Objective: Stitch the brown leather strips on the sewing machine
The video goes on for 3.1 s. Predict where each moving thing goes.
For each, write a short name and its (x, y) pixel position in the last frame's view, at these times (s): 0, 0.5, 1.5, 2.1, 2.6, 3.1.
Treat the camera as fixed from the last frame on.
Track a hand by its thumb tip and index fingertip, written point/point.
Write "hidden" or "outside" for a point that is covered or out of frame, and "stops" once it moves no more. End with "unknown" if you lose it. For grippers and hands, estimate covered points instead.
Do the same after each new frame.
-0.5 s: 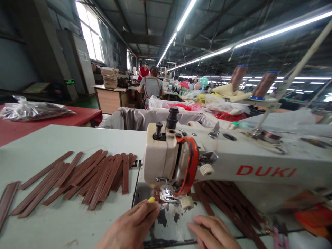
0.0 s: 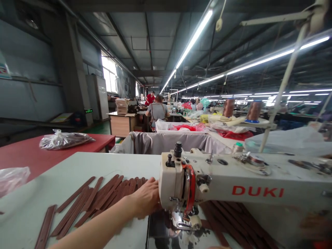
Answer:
brown leather strip: (157, 210) outside (173, 240) (169, 216) (160, 205) (153, 196)
brown leather strip: hidden hidden hidden (243, 241) outside outside
left hand: (168, 193)/(163, 193) (160, 248)/(166, 241) (163, 248)/(179, 230) outside/(179, 235) (156, 208)/(163, 215) outside/(179, 236)

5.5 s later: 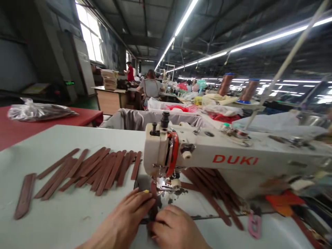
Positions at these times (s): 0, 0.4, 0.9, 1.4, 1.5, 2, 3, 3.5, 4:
brown leather strip: (153, 206) (155, 197) (155, 198) (155, 199) (154, 197) (155, 189) (136, 159) stops
brown leather strip: (210, 199) (210, 199) (210, 199) (210, 199) (210, 199) (210, 199) (153, 220) (154, 211) (153, 200)
left hand: (134, 215)/(154, 203) (137, 216)/(159, 198) (159, 209)/(175, 197) unknown
right hand: (147, 231)/(152, 232) (156, 218)/(150, 217) (146, 221)/(149, 222) (158, 214)/(152, 210) (162, 215)/(153, 212) (170, 218)/(155, 214) (155, 223)/(149, 222) (158, 221)/(150, 210) (193, 190)/(189, 186)

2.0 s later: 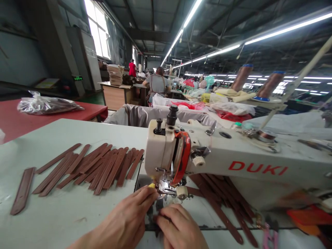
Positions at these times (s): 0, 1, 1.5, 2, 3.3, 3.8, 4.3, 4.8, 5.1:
brown leather strip: (157, 192) (137, 159) stops
brown leather strip: (218, 210) (154, 227) (154, 217) (154, 206) (143, 223) (155, 206) (155, 207) (155, 185) (156, 185)
brown leather strip: hidden hidden hidden hidden hidden hidden hidden (203, 187) (206, 198)
left hand: (136, 216)/(160, 200) (137, 224)/(160, 205) (140, 216)/(162, 199) (135, 217)/(160, 197) (141, 207)/(148, 180) (146, 217)/(164, 203) (145, 213)/(161, 196) (145, 211)/(163, 196) (144, 215)/(161, 197)
right hand: (172, 226)/(156, 221) (155, 230)/(149, 228) (158, 226)/(150, 213) (199, 196)/(194, 191) (155, 243)/(146, 239) (162, 222)/(156, 231) (188, 198)/(183, 191) (210, 187)/(206, 188) (211, 200)/(211, 194)

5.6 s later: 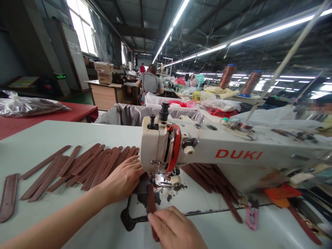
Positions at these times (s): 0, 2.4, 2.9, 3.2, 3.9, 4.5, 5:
brown leather strip: (153, 211) (133, 194) (153, 205) (152, 203) (153, 190) (152, 179) (153, 177)
left hand: (139, 170)/(145, 176) (136, 186)/(145, 174) (139, 199)/(148, 197) (143, 213)/(158, 196) (144, 202)/(159, 190) (142, 202)/(159, 187) (139, 200)/(157, 188)
right hand: (159, 227)/(149, 224) (188, 218)/(176, 212) (154, 232)/(149, 232) (153, 226)/(148, 222) (150, 224)/(150, 217) (200, 177)/(195, 177) (206, 186)/(202, 183)

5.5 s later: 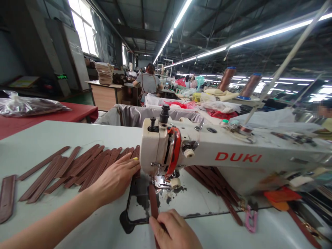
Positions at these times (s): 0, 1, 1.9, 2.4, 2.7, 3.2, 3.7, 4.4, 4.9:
brown leather strip: (155, 213) (151, 200) (150, 209) (150, 214) (152, 221) (131, 232) (149, 215) (154, 218) (152, 203)
left hand: (134, 175)/(145, 175) (141, 210)/(160, 200) unknown

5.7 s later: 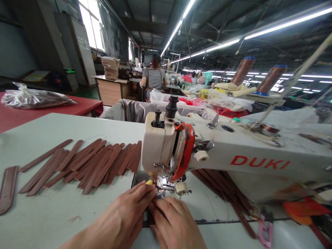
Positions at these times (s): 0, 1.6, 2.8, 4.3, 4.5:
brown leather strip: (153, 197) (127, 165) stops
brown leather strip: hidden (203, 176) (153, 205) hidden (142, 207)
left hand: (140, 210)/(161, 193) (116, 179)/(131, 167) (141, 219)/(162, 200) unknown
right hand: (156, 218)/(149, 206) (215, 177)/(210, 178) (158, 225)/(149, 216) unknown

